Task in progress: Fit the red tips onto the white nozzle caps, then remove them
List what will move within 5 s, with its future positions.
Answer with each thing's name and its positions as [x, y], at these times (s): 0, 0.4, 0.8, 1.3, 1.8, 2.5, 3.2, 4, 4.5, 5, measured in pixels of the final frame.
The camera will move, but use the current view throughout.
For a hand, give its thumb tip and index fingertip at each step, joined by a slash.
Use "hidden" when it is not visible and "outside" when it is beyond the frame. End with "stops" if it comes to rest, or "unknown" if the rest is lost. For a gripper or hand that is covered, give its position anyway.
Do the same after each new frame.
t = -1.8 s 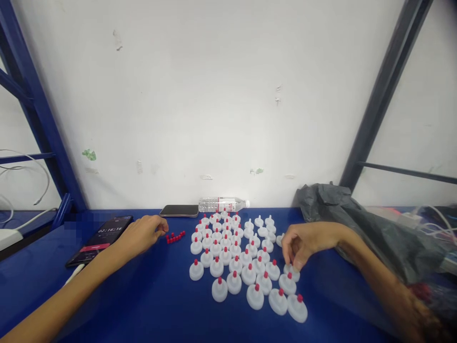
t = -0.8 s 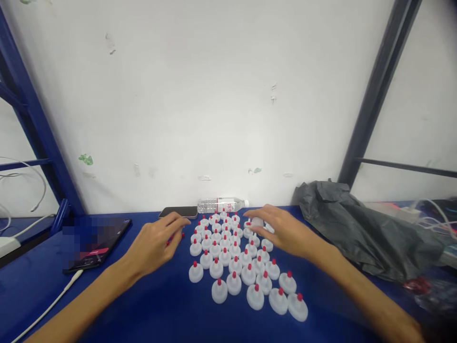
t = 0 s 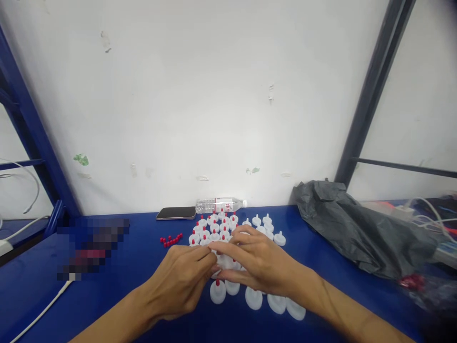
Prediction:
white nozzle cap: [225, 261] [278, 201] [283, 222] hidden hidden hidden hidden hidden hidden hidden
white nozzle cap: [286, 282] [286, 282] [286, 282] [286, 282] [287, 270] [260, 226] [239, 282] [266, 226] [275, 217] [281, 255]
small red tip: hidden hidden [153, 227] hidden hidden hidden [155, 243] stops
small red tip: [287, 273] [287, 273] [287, 273] [287, 273] [286, 259] [253, 221] hidden hidden hidden hidden
left hand: [209, 269]/[210, 281] [164, 213]/[162, 223] [152, 230]/[155, 227] [147, 240]/[153, 240] [152, 241]/[154, 241] [169, 222]/[172, 221] [220, 294]/[220, 294] [190, 232]/[177, 254] [165, 220]/[170, 221] [163, 227]/[163, 230]
right hand: [222, 273]/[208, 247] [274, 203]/[274, 202] [280, 218]/[281, 218] [289, 253]/[279, 247] [293, 270]/[283, 264] [256, 219]/[257, 220] [228, 313]/[236, 276] [255, 226]/[250, 223] [269, 213]/[272, 214] [285, 254]/[281, 245]

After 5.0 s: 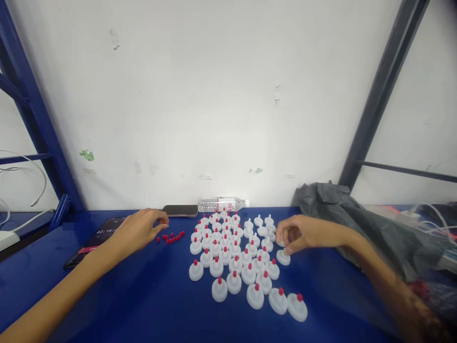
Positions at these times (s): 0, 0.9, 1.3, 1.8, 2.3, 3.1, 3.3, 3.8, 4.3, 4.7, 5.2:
white nozzle cap: [297, 307] [296, 287] [256, 243] [242, 279] [239, 261] [292, 252] stops
white nozzle cap: [278, 301] [278, 301] [278, 301] [278, 301] [278, 301] [278, 301] [278, 301] [278, 303] [286, 300] [272, 255] [268, 239]
small red tip: [299, 297] [292, 271] [248, 235] [227, 281] hidden hidden hidden hidden hidden hidden hidden
small red tip: [281, 291] [281, 291] [281, 291] [281, 291] [281, 291] [281, 291] [281, 291] [282, 294] [288, 286] [274, 243] [261, 234]
left hand: [166, 224]/[165, 226] [171, 222]/[171, 226] [202, 243]/[210, 233] [224, 281]/[234, 273] [210, 257]/[195, 275] [182, 230]/[186, 227] [174, 226]/[177, 225] [167, 227]/[171, 227] [170, 228]/[171, 233] [170, 228]/[172, 234] [177, 219]/[179, 221]
right hand: [288, 255]/[283, 247] [297, 280]/[291, 275] [252, 231]/[246, 232] [225, 267]/[222, 254] [242, 266]/[244, 257] [293, 252]/[293, 249] [290, 243]/[290, 238] [291, 311]/[277, 300] [297, 304]/[283, 293] [273, 250]/[274, 249] [263, 234]/[261, 227]

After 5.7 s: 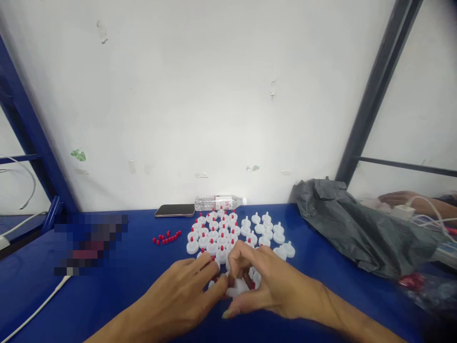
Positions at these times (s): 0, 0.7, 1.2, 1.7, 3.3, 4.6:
white nozzle cap: [239, 286] [233, 247] [272, 205] [280, 211] hidden hidden
white nozzle cap: [269, 268] [269, 268] [269, 268] [269, 268] [263, 239] [260, 205]
small red tip: [271, 259] [271, 259] [271, 259] [271, 259] [259, 237] hidden
left hand: [219, 294]/[226, 286] [204, 250]/[194, 273] [164, 215]/[167, 218] [165, 220]/[171, 220] [168, 221]/[168, 226] [179, 228]/[173, 245]
right hand: [228, 325]/[236, 281] [243, 256]/[235, 254] [270, 206]/[268, 205] [281, 206]/[279, 210] [259, 241]/[261, 242] [256, 209]/[252, 205]

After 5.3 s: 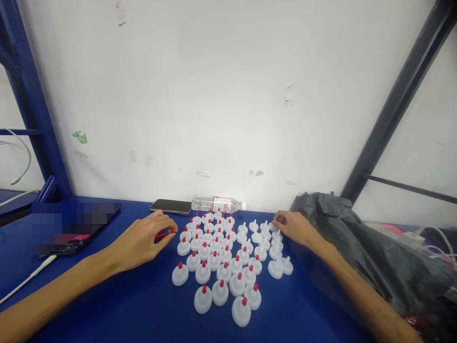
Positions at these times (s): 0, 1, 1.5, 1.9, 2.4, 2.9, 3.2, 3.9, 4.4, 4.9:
white nozzle cap: [255, 266] [253, 236] [237, 255] [221, 275] [261, 250] hidden hidden hidden hidden hidden
white nozzle cap: [243, 256] [243, 256] [243, 256] [243, 256] [243, 256] [243, 256] [244, 238] [216, 289] [256, 230] [247, 243]
small red tip: [257, 257] [252, 230] hidden hidden hidden hidden hidden hidden hidden hidden
small red tip: [245, 249] [245, 249] [245, 249] [245, 249] [245, 249] [247, 239] [248, 234] hidden hidden hidden
right hand: [275, 221]/[277, 225] [251, 233]/[252, 235] unknown

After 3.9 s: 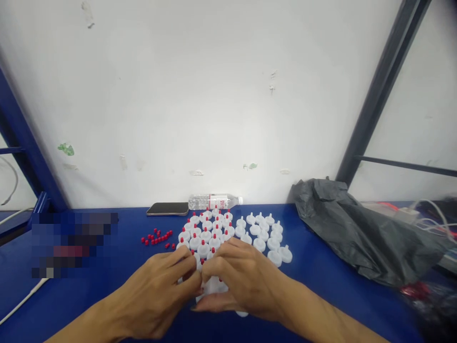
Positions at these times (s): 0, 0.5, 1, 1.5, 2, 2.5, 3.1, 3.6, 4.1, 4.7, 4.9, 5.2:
white nozzle cap: [213, 285] [249, 223] [244, 236] hidden hidden hidden hidden hidden hidden hidden hidden hidden
white nozzle cap: [235, 259] [235, 259] [235, 259] [236, 258] [232, 238] [215, 282] [218, 255] [254, 217] [259, 223] hidden hidden hidden
small red tip: [236, 252] [236, 252] [236, 252] [237, 251] [236, 234] [203, 283] hidden hidden hidden hidden hidden hidden
left hand: [191, 289]/[200, 294] [170, 233]/[161, 260] [170, 230]/[168, 239] [167, 241]/[173, 238] [170, 232]/[174, 236] [197, 284]/[206, 276] [182, 260]/[176, 282] [165, 230]/[163, 238] unknown
right hand: [194, 307]/[203, 279] [236, 232]/[222, 228] [241, 238]/[242, 239] [237, 252]/[235, 249] [235, 240]/[235, 239] [199, 320]/[217, 278] [220, 254]/[229, 261] [247, 219]/[249, 218] [255, 216]/[255, 221] [252, 219]/[251, 224] [247, 222]/[244, 225] [246, 222]/[240, 222]

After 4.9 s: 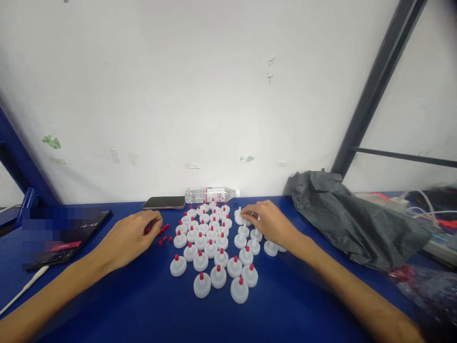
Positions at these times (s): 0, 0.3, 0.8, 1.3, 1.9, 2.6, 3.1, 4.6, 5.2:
white nozzle cap: [246, 255] [246, 255] [246, 256] [238, 225] [249, 211] [258, 199] [253, 221] hidden hidden
white nozzle cap: [249, 275] [249, 275] [249, 275] [249, 275] [249, 275] [249, 275] [249, 275] [232, 227] [206, 283]
small red tip: [247, 248] [247, 248] [248, 248] [235, 217] hidden hidden hidden hidden hidden
small red tip: [251, 267] [251, 267] [251, 267] [251, 267] [251, 267] [251, 267] [251, 267] [225, 230] hidden
left hand: [161, 222]/[160, 230] [161, 222]/[158, 228] [160, 226]/[160, 229] [162, 220]/[163, 224] [190, 277]/[188, 289] [148, 212]/[134, 231] [164, 229]/[147, 241] [171, 237]/[171, 241] [191, 279]/[193, 290]
right hand: [244, 214]/[241, 217] [242, 214]/[237, 215] [252, 263]/[243, 256] [240, 224]/[235, 223] [191, 297]/[199, 275] [254, 201]/[253, 198] [249, 216]/[251, 219] [230, 234]/[222, 227] [193, 304]/[198, 275]

